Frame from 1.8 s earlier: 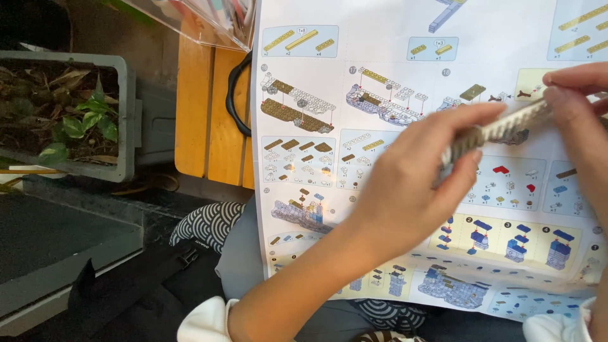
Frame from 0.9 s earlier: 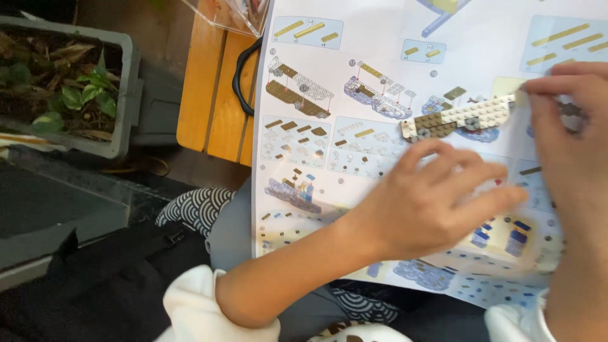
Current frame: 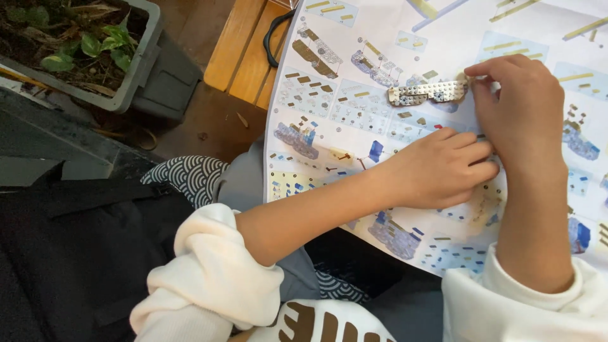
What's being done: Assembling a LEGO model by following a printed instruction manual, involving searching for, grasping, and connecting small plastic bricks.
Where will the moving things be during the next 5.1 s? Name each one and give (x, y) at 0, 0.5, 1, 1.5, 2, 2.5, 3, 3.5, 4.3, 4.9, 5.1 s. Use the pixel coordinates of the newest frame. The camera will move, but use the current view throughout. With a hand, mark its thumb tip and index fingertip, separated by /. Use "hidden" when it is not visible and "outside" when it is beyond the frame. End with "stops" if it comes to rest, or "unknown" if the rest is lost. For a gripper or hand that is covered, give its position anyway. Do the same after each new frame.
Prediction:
brown and white LEGO plate assembly: (428, 92) (428, 94) (428, 94) (428, 94) (428, 94) (428, 94) (443, 92) (446, 92) (436, 87) (434, 87) (433, 77)
left hand: (473, 178)/(476, 174) (435, 195)/(453, 186) (434, 186)/(450, 185) (435, 183)/(448, 184) (434, 180)/(445, 184) (435, 178)/(446, 182) (437, 132)/(440, 93) (437, 131)/(440, 95) (412, 96)/(408, 83) (416, 74)/(411, 88) (423, 61)/(421, 52)
right hand: (482, 82)/(470, 76) (482, 82)/(468, 73) (484, 89)/(477, 81) (482, 89)/(478, 86) (483, 90)/(478, 86) (484, 89)/(479, 86) (479, 94)/(481, 91) (478, 95)/(482, 90) (485, 92)/(488, 86) (461, 91)/(470, 78) (461, 91)/(461, 71)

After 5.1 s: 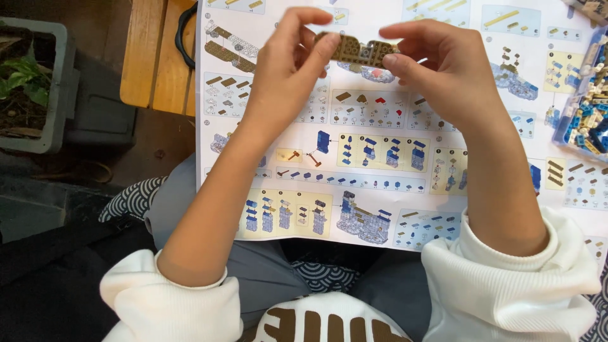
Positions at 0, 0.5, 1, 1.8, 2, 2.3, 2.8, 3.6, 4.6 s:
brown and white LEGO plate assembly: (357, 50) (360, 38) (356, 41) (362, 35) (363, 29) (359, 26) (359, 31) (357, 38) (358, 41)
small brown LEGO piece: (391, 47) (379, 48) (368, 48) (372, 45) (371, 42) (371, 40) (370, 44) hidden hidden
left hand: (333, 37)/(331, 26) (356, 56)/(356, 29) (348, 50)/(357, 16) (357, 57)/(360, 19) (362, 58)/(362, 25) (364, 57)/(364, 26) (361, 60)/(361, 31) (357, 57)/(360, 35) (355, 52)/(360, 30)
right hand: (385, 60)/(380, 39) (366, 70)/(379, 53) (376, 54)/(371, 45) (377, 46)/(376, 39) (374, 43)/(378, 35) (375, 43)/(380, 36) (373, 46)/(381, 46) (368, 52)/(372, 50) (365, 56)/(372, 49)

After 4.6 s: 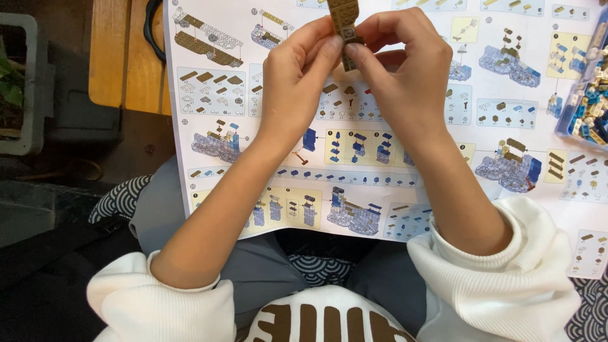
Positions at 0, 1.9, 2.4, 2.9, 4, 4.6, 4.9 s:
brown and white LEGO plate assembly: (346, 26) hidden hidden hidden (350, 20) (367, 22) (378, 28)
printed instruction sheet: (371, 103) (371, 103) (348, 182) (344, 153) (394, 102) stops
right hand: (352, 45)/(358, 37) (377, 228)/(378, 220) (350, 236)/(341, 202) (281, 259)/(283, 258) (432, 27)/(431, 20) (413, 37)/(415, 30) (409, 37)/(413, 28)

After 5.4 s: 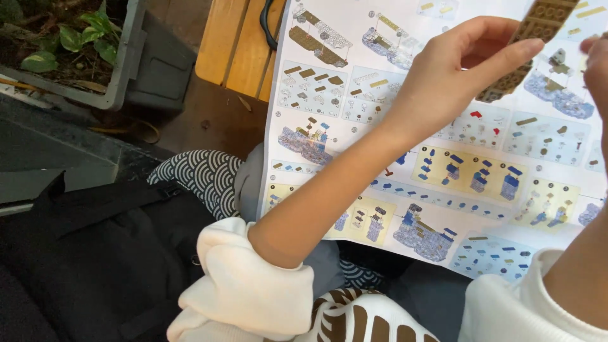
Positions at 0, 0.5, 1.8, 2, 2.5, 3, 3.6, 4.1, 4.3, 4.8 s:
brown and white LEGO plate assembly: (527, 46) (520, 33) (532, 33) (535, 35) (555, 28) (558, 28) (562, 35) (566, 28) (557, 31) (544, 46)
small brown LEGO piece: (534, 62) (531, 68) (555, 51) (546, 52) (548, 39) hidden hidden (577, 41) (571, 49) (557, 66)
left hand: (532, 51)/(534, 42) (516, 47)/(521, 39) (524, 35)/(522, 7) (522, 37)/(526, 6) (542, 46)/(548, 4) (546, 48)/(552, 6) (548, 56)/(551, 18) (548, 39)/(560, 5) (550, 46)/(560, 32) (549, 62)/(542, 59)
right hand: (590, 47)/(572, 47) (524, 74)/(529, 60) (548, 59)/(561, 47) (550, 55)/(555, 49) (550, 43)/(555, 38) (550, 42)/(595, 24) (554, 47)/(564, 27) (550, 48)/(556, 39) (544, 54)/(548, 51) (532, 67)/(534, 70)

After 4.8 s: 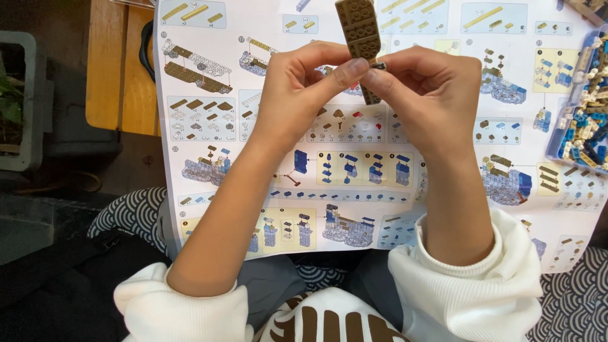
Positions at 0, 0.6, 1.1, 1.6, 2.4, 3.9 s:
brown and white LEGO plate assembly: (363, 49) (314, 26) (334, 39) (345, 64) (343, 59) (327, 52)
small gray LEGO piece: hidden hidden (409, 50) (389, 51) (373, 62) (351, 74)
left hand: (364, 65)/(368, 61) (310, 28)/(315, 22) (331, 57)/(332, 22) (337, 62)/(342, 50) (335, 62)/(340, 53) (317, 56)/(336, 30)
right hand: (363, 69)/(368, 70) (432, 60)/(436, 34) (425, 46)/(413, 50) (396, 46)/(395, 49) (371, 70)/(375, 55) (353, 75)/(350, 57)

